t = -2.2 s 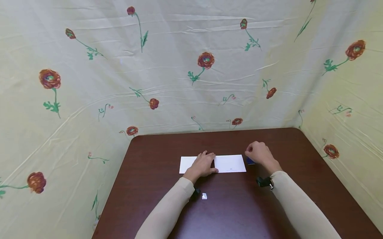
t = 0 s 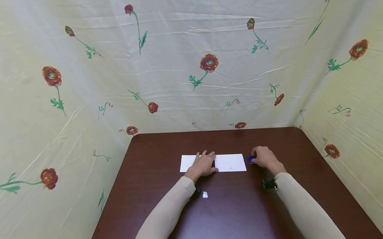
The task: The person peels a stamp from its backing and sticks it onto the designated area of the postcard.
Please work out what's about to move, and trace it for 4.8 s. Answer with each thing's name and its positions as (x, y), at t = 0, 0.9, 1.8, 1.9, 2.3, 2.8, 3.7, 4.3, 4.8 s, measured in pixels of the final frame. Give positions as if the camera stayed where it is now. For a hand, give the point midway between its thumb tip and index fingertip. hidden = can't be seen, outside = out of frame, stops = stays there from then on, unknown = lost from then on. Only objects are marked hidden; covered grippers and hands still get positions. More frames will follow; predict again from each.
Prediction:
blue postage stamp: (251, 159) (251, 164) (244, 169) (242, 170) (238, 172) (236, 173) (233, 171) (231, 170) (230, 170)
right hand: (245, 158) (248, 160) (240, 166) (239, 167) (235, 169) (233, 170) (230, 168) (228, 168) (227, 168)

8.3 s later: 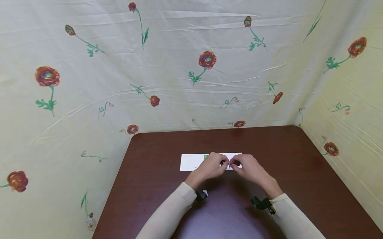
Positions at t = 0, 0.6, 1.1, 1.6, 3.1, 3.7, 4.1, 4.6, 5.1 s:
white stamp backing paper: hidden hidden hidden (231, 163) (235, 162) (235, 163) (232, 165) (229, 169) (228, 176)
right hand: (224, 166) (224, 166) (224, 166) (226, 164) (232, 161) (232, 162) (231, 164) (228, 167) (225, 174)

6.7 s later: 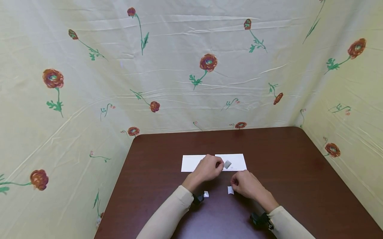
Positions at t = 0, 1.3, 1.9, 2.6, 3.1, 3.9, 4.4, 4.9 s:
right hand: (227, 185) (223, 168) (222, 168) (222, 169) (222, 169) (222, 167) (223, 166) (225, 165)

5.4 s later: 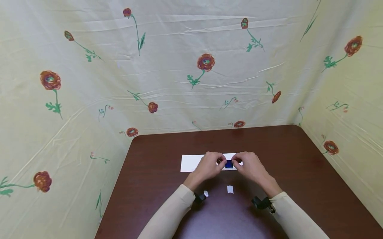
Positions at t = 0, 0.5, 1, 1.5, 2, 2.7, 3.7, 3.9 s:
blue postage stamp: (229, 164) (230, 160) (232, 155) (235, 151) (237, 149) (238, 149) stops
left hand: (220, 161) (221, 158) (223, 152) (226, 148) (228, 146) (229, 147) (231, 149) (231, 150)
right hand: (226, 161) (227, 157) (229, 152) (231, 148) (234, 145) (235, 146) (236, 149) (236, 150)

